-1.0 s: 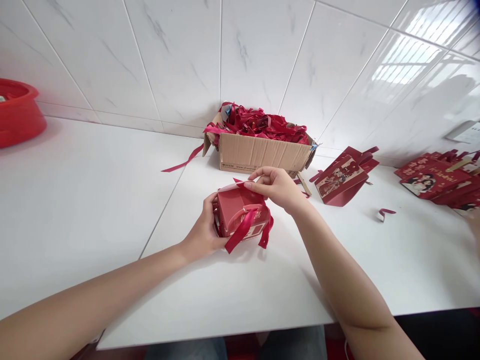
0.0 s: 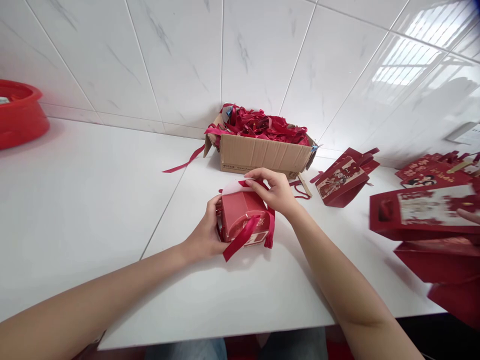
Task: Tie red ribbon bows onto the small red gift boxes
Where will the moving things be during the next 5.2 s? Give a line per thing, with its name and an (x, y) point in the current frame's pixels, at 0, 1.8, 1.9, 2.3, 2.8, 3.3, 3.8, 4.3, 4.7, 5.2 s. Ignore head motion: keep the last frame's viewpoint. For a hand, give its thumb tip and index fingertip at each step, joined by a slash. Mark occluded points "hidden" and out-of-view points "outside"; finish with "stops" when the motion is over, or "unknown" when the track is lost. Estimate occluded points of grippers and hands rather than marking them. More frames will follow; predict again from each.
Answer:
small red gift box: (244, 218) (254, 210) (257, 208) (259, 208) (252, 209) stops
red satin ribbon: (249, 226) (243, 209) (248, 208) (261, 182) (255, 159) (243, 171) (238, 182) (238, 179) (239, 181) (231, 186)
right hand: (248, 181)/(245, 179) (271, 172)/(272, 178) (276, 175)/(278, 179) (276, 180)/(285, 183) (266, 174)/(272, 187) (269, 177)/(274, 175) (252, 180)/(249, 177) (248, 177)/(246, 185) (248, 181)/(250, 186) (248, 178)/(251, 188)

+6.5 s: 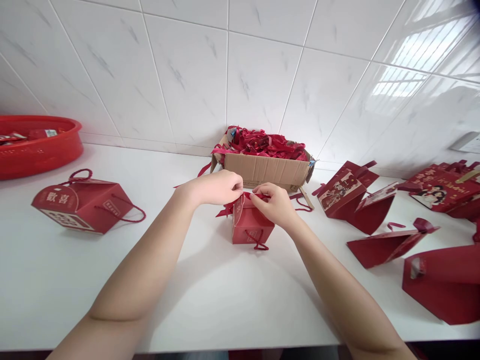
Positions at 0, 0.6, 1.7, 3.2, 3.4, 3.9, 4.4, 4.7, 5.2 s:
red satin ribbon: (240, 198) (241, 198) (226, 208) (227, 209) (239, 202) (239, 202) (227, 207) (240, 199) (223, 210)
left hand: (238, 196)/(235, 200) (238, 197)/(235, 199) (240, 197)/(238, 200) (240, 197)/(245, 201) (239, 199)/(243, 205) (238, 201)/(243, 202) (238, 194)/(240, 198) (236, 197)/(241, 199) (231, 209)/(243, 191)
right hand: (252, 196)/(254, 202) (250, 197)/(252, 197) (246, 198)/(248, 208) (244, 199)/(246, 206) (244, 198)/(246, 207) (244, 201)/(243, 209) (245, 201)/(246, 208) stops

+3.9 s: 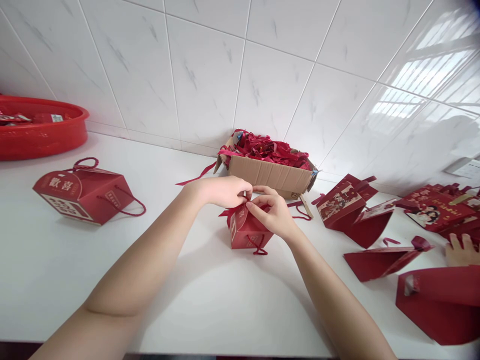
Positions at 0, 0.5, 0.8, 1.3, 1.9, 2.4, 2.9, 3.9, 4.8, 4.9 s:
red satin ribbon: (243, 204) (231, 208) (245, 201) (227, 211) (254, 206) (233, 194) (237, 183) (258, 203) (282, 208) (283, 209)
left hand: (243, 203)/(247, 205) (243, 196)/(245, 200) (241, 199)/(246, 201) (235, 210)/(247, 194) (228, 208)/(214, 207) (216, 194)/(195, 197) unknown
right hand: (248, 204)/(246, 212) (250, 204)/(249, 211) (249, 205)/(248, 211) (249, 201)/(251, 209) (256, 212)/(257, 200) (282, 219)/(272, 195) (281, 214)/(281, 215) (304, 213)/(313, 219) (299, 213)/(307, 219) (297, 213)/(307, 219)

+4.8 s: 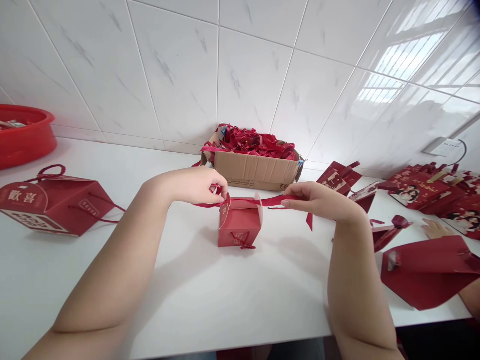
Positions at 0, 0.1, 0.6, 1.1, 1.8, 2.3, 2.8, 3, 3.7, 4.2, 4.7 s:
small red gift box: (240, 223) (240, 223) (244, 224) (247, 236) (251, 225) (251, 225) (251, 225) (251, 225) (251, 225) (254, 223) (253, 208)
red satin ribbon: (266, 202) (267, 202) (275, 202) (268, 200) (264, 193) (262, 194) (248, 193) (248, 195) (271, 199) (283, 201) (280, 215)
left hand: (220, 203)/(222, 204) (221, 205)/(218, 208) (233, 217)/(227, 217) (238, 212)/(228, 212) (238, 201)/(230, 196) (246, 189)/(235, 189) (232, 194)/(225, 196) (229, 197)/(222, 200) (244, 178)/(240, 163) (248, 231)/(240, 206) (258, 211)/(246, 203)
right hand: (282, 205)/(291, 210) (280, 206)/(291, 210) (290, 205)/(293, 214) (280, 182)/(262, 199) (260, 180)/(257, 176) (262, 175)/(260, 172) (253, 183)/(253, 177) (254, 182)/(254, 177) unknown

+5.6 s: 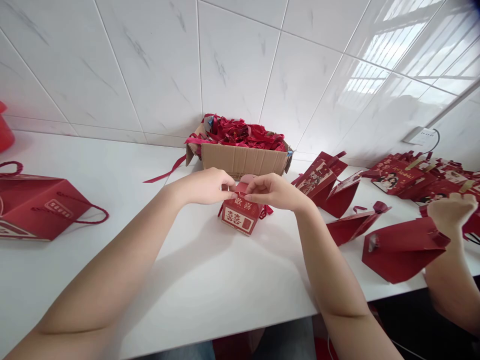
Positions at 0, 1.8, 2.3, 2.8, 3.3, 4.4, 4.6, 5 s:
small red gift box: (242, 208) (224, 198) (227, 207) (227, 207) (226, 202) stops
red satin ribbon: (267, 210) (280, 192) (265, 217) (279, 217) (274, 216) (269, 217) (268, 216) (254, 200)
left hand: (235, 196)/(228, 203) (230, 179)/(230, 170) (256, 189)/(247, 197) (249, 183)/(246, 189) (239, 183)/(239, 185) (239, 179)/(237, 183) (241, 179)/(241, 178) (234, 159)/(234, 164)
right hand: (247, 199)/(248, 202) (271, 179)/(273, 188) (268, 168)/(256, 188) (252, 185)/(256, 192) (253, 180)/(258, 186) (244, 178)/(251, 186) (243, 178)/(248, 187) (245, 169)/(240, 166)

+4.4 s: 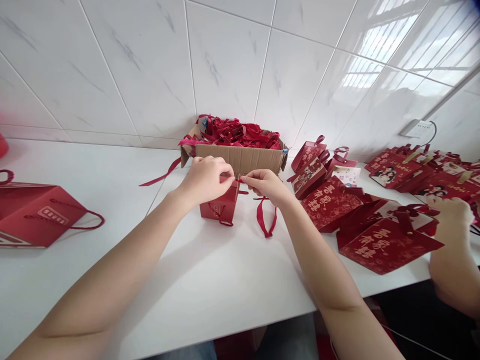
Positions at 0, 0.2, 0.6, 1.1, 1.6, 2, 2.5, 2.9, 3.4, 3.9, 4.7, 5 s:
small red gift box: (221, 202) (220, 203) (219, 201) (245, 202) (247, 203) (246, 210) (247, 217) (247, 217) (247, 218) (241, 213) stops
red satin ribbon: (263, 216) (263, 216) (247, 200) (244, 168) (253, 199) (262, 202) (260, 201) (260, 201) (266, 207) (247, 189) (211, 179) (220, 184)
left hand: (233, 179)/(231, 183) (235, 180)/(236, 178) (227, 159)/(227, 165) (228, 155)/(229, 157) (242, 176)/(241, 158) (242, 179)/(239, 188) (241, 187)/(236, 195) (242, 187)/(236, 195) (243, 183)/(239, 192) (234, 169)/(229, 173) (204, 149)/(200, 155) (215, 160)/(206, 164)
right hand: (238, 178)/(246, 185) (236, 179)/(243, 187) (239, 169)/(234, 167) (255, 152)/(239, 172) (252, 173)/(251, 177) (249, 181)/(249, 185) (242, 190)/(247, 196) (244, 194)/(253, 201) (239, 192)/(245, 200) (248, 172)/(252, 181) (239, 210)/(242, 192) (241, 215)/(243, 191)

